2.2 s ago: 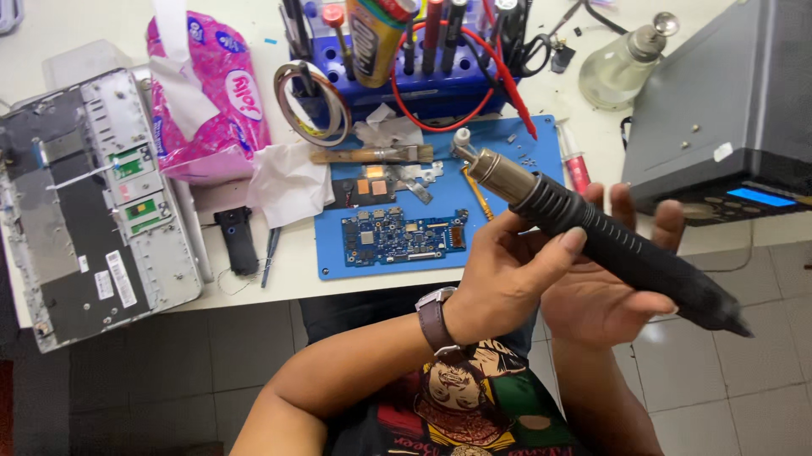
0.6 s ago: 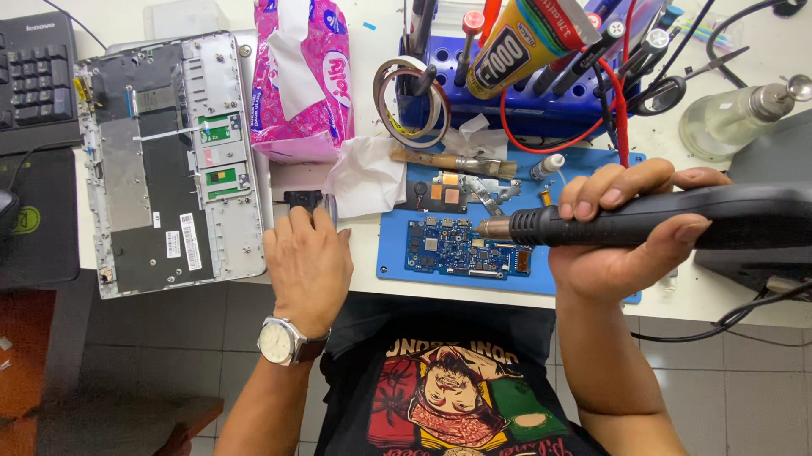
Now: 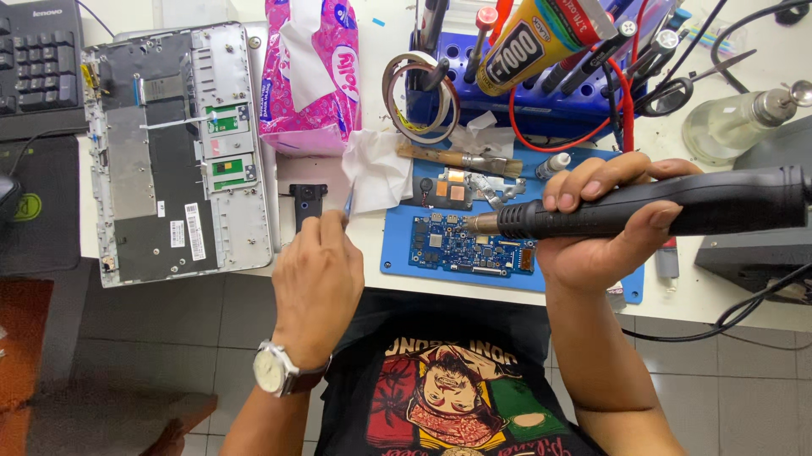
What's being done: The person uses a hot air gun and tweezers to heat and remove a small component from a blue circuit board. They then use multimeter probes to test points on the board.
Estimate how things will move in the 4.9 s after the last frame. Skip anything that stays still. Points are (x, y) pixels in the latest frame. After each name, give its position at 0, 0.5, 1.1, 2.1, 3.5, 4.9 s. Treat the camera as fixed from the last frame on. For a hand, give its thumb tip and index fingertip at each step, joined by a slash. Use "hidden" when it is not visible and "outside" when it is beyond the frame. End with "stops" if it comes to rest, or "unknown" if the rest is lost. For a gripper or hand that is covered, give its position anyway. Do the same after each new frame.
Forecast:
black hot air gun: (641, 212) (644, 204) (626, 186) (706, 204) (617, 203) (596, 194)
blue tweezers: (348, 208) (373, 245) (388, 250) (496, 248) (442, 281) (446, 282)
left hand: (343, 240)/(342, 227) (393, 257)/(391, 218) (403, 244)/(414, 244) (524, 266)/(543, 239) (464, 286)/(457, 258) (466, 277)/(453, 260)
right hand: (672, 207)/(655, 171) (669, 198)/(657, 165) (636, 191)/(629, 152) (794, 198)/(776, 154) (615, 213)/(619, 165) (583, 198)/(585, 159)

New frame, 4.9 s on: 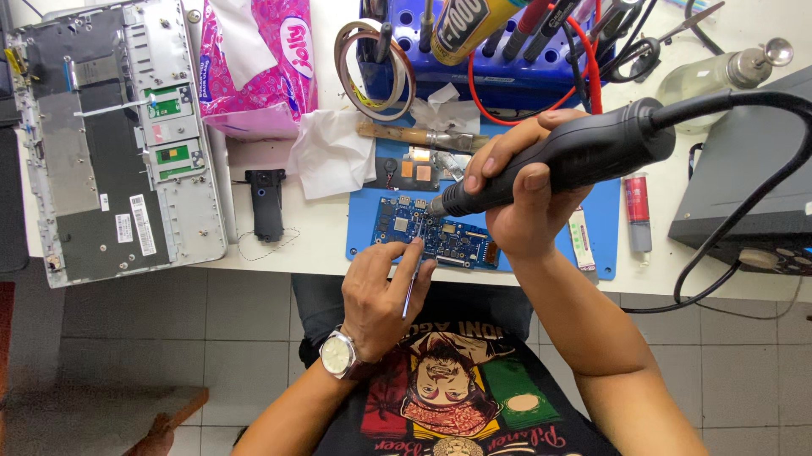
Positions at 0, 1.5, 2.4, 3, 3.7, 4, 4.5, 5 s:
black hot air gun: (552, 165) (566, 144) (551, 162) (514, 151) (499, 161) (501, 169) (498, 161) (494, 159)
blue tweezers: (414, 266) (377, 219) (359, 204) stops
left hand: (432, 260)/(419, 243) (388, 225)/(382, 213) (372, 208)/(368, 200) (361, 205)/(362, 204) (364, 204)/(364, 202) stops
right hand: (536, 170)/(541, 128) (555, 149)/(555, 112) (541, 173)/(539, 136) (471, 155)/(494, 125) (438, 167)/(474, 140) (437, 170)/(474, 146) (432, 168)/(466, 142) (429, 170)/(463, 141)

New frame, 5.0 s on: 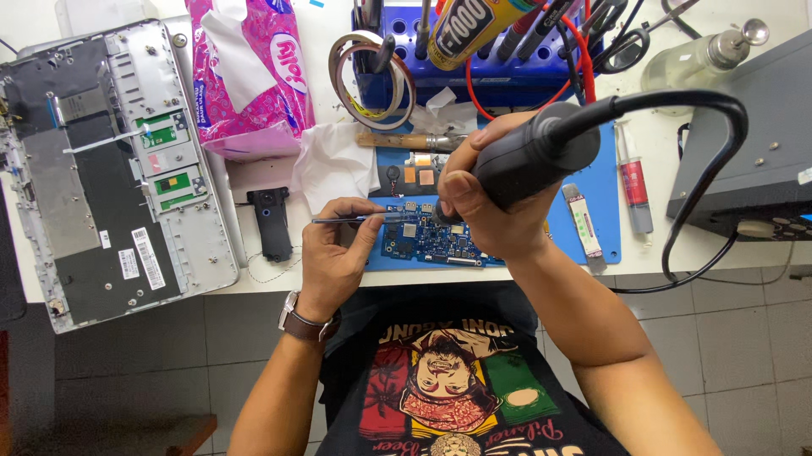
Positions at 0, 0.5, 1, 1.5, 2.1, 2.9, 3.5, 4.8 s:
black hot air gun: (515, 162) (523, 159) (520, 156) (512, 148) (518, 146) (525, 152) (546, 149) (549, 150)
right hand: (452, 178)/(482, 147) (461, 174)/(488, 144) (457, 172)/(482, 140) (448, 160)/(476, 132) (457, 161)/(482, 134) (463, 163)/(489, 137) (487, 150)/(514, 131) (489, 154)/(516, 135)

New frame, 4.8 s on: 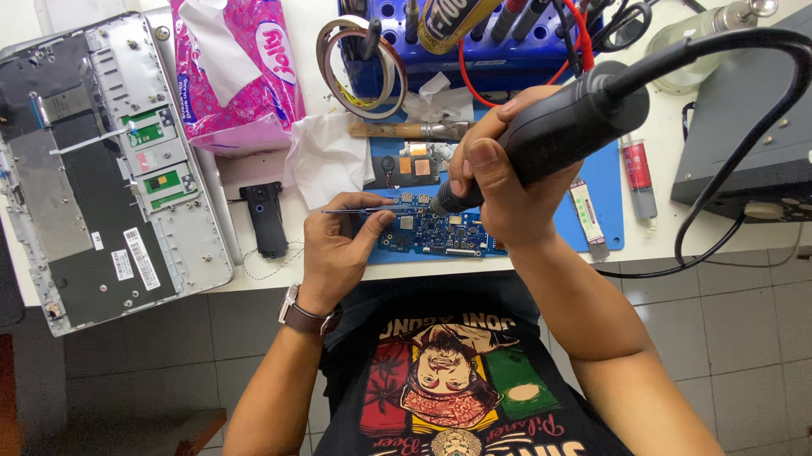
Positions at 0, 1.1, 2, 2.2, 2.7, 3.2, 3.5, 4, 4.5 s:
black hot air gun: (543, 137) (537, 141) (533, 123) (534, 122) (545, 134) (537, 161) (538, 164) (544, 146) (538, 138)
right hand: (480, 143)/(508, 122) (472, 152)/(500, 124) (471, 126)/(496, 104) (470, 126)/(497, 103) (483, 138)/(509, 115) (475, 172)/(508, 143) (485, 171)/(512, 144) (488, 154)/(513, 128) (479, 145)/(506, 122)

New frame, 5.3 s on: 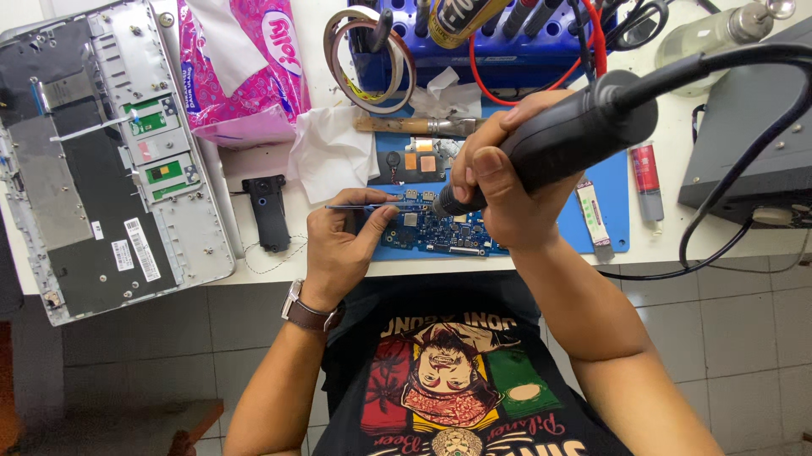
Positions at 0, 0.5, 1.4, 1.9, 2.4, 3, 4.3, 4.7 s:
black hot air gun: (546, 144) (560, 143) (562, 145) (563, 142) (562, 144) (557, 142) (546, 134) (532, 145)
blue tweezers: (376, 205) (377, 205) (378, 208) (377, 208) (377, 209) (376, 210) (364, 210) (366, 230)
left hand: (393, 209)/(388, 200) (393, 208)/(389, 200) (395, 210)/(390, 202) (395, 210)/(392, 204) (395, 212)/(390, 203) (393, 211)/(389, 203) (380, 210)/(374, 205) (384, 229)/(375, 218)
right hand: (485, 153)/(515, 126) (503, 145)/(530, 123) (504, 147)/(532, 124) (506, 143)/(535, 121) (504, 146)/(534, 123) (499, 144)/(525, 123) (485, 144)/(515, 116) (466, 154)/(499, 128)

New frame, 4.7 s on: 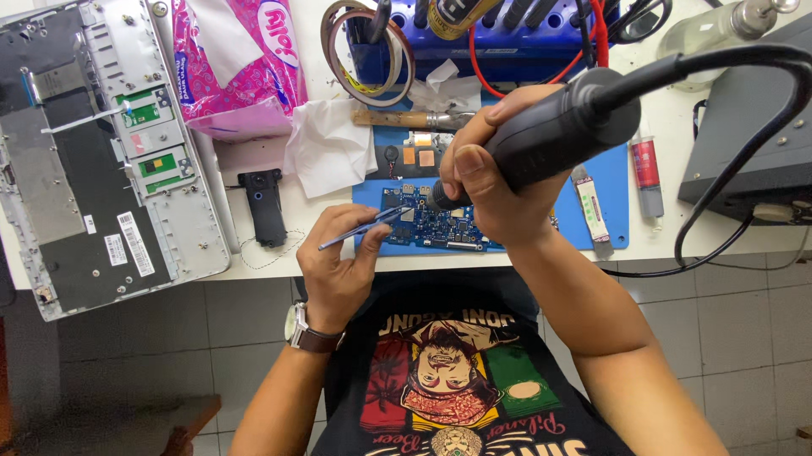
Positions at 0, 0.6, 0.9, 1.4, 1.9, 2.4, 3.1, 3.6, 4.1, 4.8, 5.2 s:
black hot air gun: (535, 141) (549, 137) (548, 138) (547, 138) (554, 138) (540, 137) (543, 133) (545, 110) (550, 117) (564, 120) (567, 119)
blue tweezers: (365, 227) (387, 242) (388, 243) (388, 242) (388, 242) (384, 242) (382, 243) (392, 246) (409, 249) (424, 250) (426, 251)
left hand: (383, 226)/(374, 215) (406, 243)/(395, 233) (406, 241)/(397, 232) (407, 239)/(398, 231) (406, 239)/(397, 230) (403, 238)/(393, 231) (400, 239)/(391, 230) (412, 244)/(398, 231) (433, 250)/(416, 239) (448, 251)/(431, 242) (450, 250)/(433, 241)
right hand: (467, 149)/(501, 123) (482, 144)/(514, 120) (482, 142)/(513, 119) (481, 147)/(512, 121) (487, 144)/(517, 121) (471, 149)/(502, 124) (477, 137)/(507, 115) (479, 107)/(508, 93) (485, 120)/(513, 102) (498, 127)/(525, 107) (500, 128)/(528, 107)

